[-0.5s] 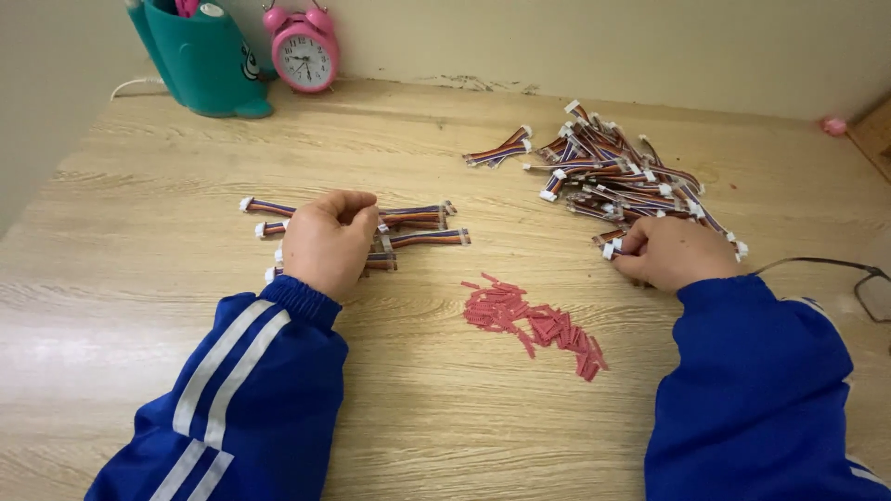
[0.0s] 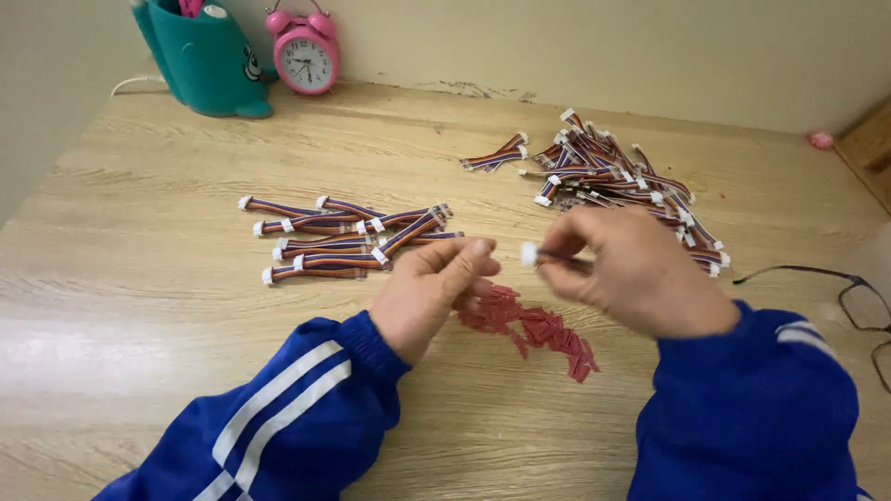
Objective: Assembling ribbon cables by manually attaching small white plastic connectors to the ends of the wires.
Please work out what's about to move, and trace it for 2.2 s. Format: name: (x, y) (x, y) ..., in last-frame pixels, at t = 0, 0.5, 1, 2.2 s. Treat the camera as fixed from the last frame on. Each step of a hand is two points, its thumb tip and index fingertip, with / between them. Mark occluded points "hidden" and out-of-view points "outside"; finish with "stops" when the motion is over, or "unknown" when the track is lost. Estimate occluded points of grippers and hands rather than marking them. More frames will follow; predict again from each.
multicolored ribbon cable with white connector: (568, 260) (521, 271) (483, 243) (492, 234)
left hand: (484, 249)/(495, 253) (487, 269)/(492, 259) (440, 234)/(442, 221) (444, 237)/(446, 222)
right hand: (542, 271)/(545, 262) (501, 281)/(501, 268) (525, 249)/(515, 231) (484, 277)/(489, 277)

